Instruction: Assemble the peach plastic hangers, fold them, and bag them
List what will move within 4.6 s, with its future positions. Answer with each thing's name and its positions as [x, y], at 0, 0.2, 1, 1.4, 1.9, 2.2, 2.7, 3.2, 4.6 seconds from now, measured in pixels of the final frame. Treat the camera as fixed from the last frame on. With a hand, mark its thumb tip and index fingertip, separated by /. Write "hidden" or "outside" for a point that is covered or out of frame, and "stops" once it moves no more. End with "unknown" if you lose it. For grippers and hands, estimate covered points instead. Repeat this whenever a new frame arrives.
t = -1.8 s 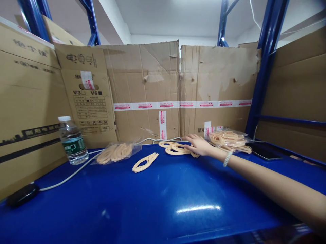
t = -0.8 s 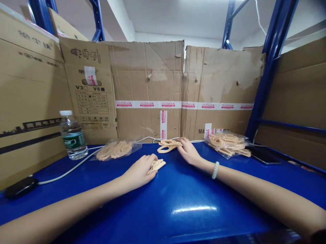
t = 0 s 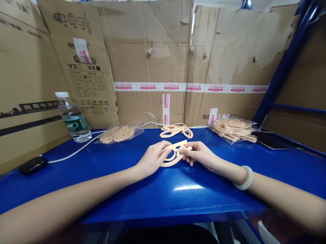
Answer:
peach folding plastic hanger: [174, 153] [169, 153] [174, 152] [167, 168] [167, 170] [163, 166] [156, 152] [163, 158] [159, 148]
small peach hanger arm tip: hidden [182, 150] [195, 135] [196, 153] [196, 165] [199, 167] [197, 147] [199, 153] [199, 153]
curved peach hanger arm: hidden hidden hidden hidden hidden hidden hidden [170, 153] [190, 142]
left hand: [171, 148]/[173, 148] [167, 144]/[170, 145] [174, 147]/[174, 153] [178, 156]/[178, 158] [175, 154]/[171, 161] [175, 152]/[169, 160] [160, 131]/[165, 138] [167, 153]/[171, 143] [162, 142]/[160, 139]
right hand: [177, 150]/[181, 156] [178, 151]/[181, 154] [183, 149]/[185, 145] [180, 153]/[182, 157] [181, 156]/[184, 158] [184, 153]/[185, 158] [199, 150]/[194, 135] [175, 172]/[167, 166] [192, 144]/[186, 142]

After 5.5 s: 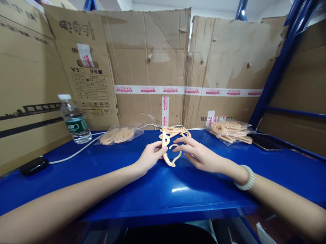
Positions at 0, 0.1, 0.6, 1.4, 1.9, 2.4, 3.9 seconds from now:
peach folding plastic hanger: [167, 149] [167, 149] [169, 142] [169, 159] [167, 161] [158, 160] [171, 164]
small peach hanger arm tip: hidden hidden [188, 145] [196, 168] [179, 157] [195, 146] hidden
peach hanger hook: [177, 157] [177, 157] [169, 166] [162, 173] [162, 175] [166, 165] hidden
left hand: [171, 148]/[171, 143] [171, 148]/[171, 142] [166, 144]/[169, 138] [172, 157]/[168, 158] [171, 155]/[167, 159] [165, 145]/[168, 148] [175, 166]/[172, 168]
right hand: [187, 154]/[174, 152] [183, 156]/[171, 150] [186, 140]/[183, 135] [176, 158]/[178, 166] [178, 158]/[185, 166] [195, 144]/[193, 146] [176, 171]/[179, 167]

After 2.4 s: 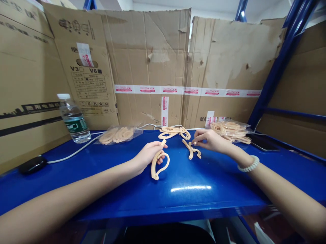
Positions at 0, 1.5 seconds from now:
peach folding plastic hanger: [158, 159] [170, 164]
left hand: [164, 145]/[168, 148] [174, 165]/[172, 167]
right hand: [194, 144]/[192, 146] [175, 170]/[179, 166]

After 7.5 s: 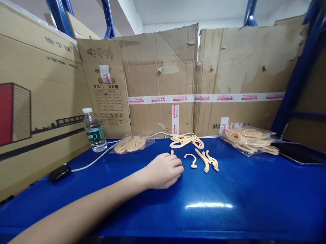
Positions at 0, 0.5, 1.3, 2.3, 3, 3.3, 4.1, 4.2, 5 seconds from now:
peach folding plastic hanger: hidden hidden [182, 139] [187, 174] [183, 162] [185, 171] [178, 189] [178, 191] [179, 193]
small peach hanger arm tip: hidden hidden hidden hidden [210, 144] [221, 160] [214, 166] [212, 161] [220, 173]
left hand: [180, 175]/[179, 173] [179, 175]/[180, 174] [177, 169]/[177, 170] [189, 170]/[190, 166] [172, 146]/[170, 152] [190, 164]/[186, 172] [191, 174]/[191, 184] [191, 173]/[191, 185] [193, 174]/[185, 186]

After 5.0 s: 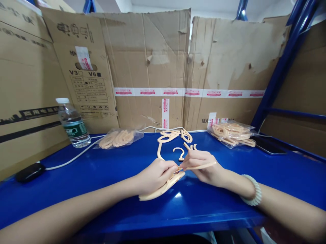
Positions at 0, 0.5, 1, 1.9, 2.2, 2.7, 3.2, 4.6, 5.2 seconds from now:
peach folding plastic hanger: [165, 185] [161, 180] [166, 176] [166, 175] [166, 175] [167, 171] [169, 164] stops
small peach hanger arm tip: [200, 166] [208, 130] [202, 153] [198, 151] [202, 151] [202, 151] [202, 151] hidden hidden
curved peach hanger arm: hidden hidden hidden hidden hidden hidden [176, 169] [187, 151] [188, 152]
left hand: [179, 166]/[171, 179] [180, 160]/[180, 166] [172, 157]/[174, 155] [169, 157]/[174, 155] [169, 158]/[174, 155] [167, 150]/[176, 154] [176, 155]/[175, 164] [169, 152]/[168, 165] [171, 155]/[170, 164]
right hand: [187, 166]/[182, 171] [202, 141]/[201, 140] [198, 150]/[196, 144] [197, 152]/[198, 152] [196, 147]/[196, 142] [176, 192]/[173, 189] [180, 174]/[179, 176] [189, 162]/[186, 164] [190, 162]/[189, 161]

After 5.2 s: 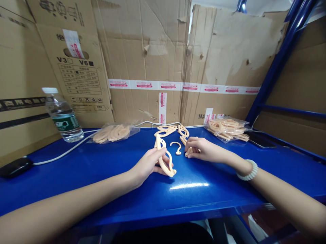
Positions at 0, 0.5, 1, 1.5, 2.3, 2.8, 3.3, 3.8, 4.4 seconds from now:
peach folding plastic hanger: [164, 158] [167, 151] [168, 151] [168, 152] [167, 150] [167, 149] [168, 147] [169, 145] [170, 159]
left hand: [169, 149]/[168, 157] [172, 152]/[172, 145] [169, 152]/[172, 146] [170, 152]/[172, 148] [169, 150]/[171, 147] [167, 150]/[167, 149] [166, 149]/[166, 146] [163, 148]/[167, 145] [166, 157]/[167, 157]
right hand: [187, 156]/[186, 154] [181, 164]/[171, 159] [179, 167]/[171, 160] [179, 169]/[173, 163] [183, 152]/[175, 148] [185, 149]/[177, 142] [188, 144]/[180, 137] [184, 144]/[184, 140] [177, 157]/[177, 165]

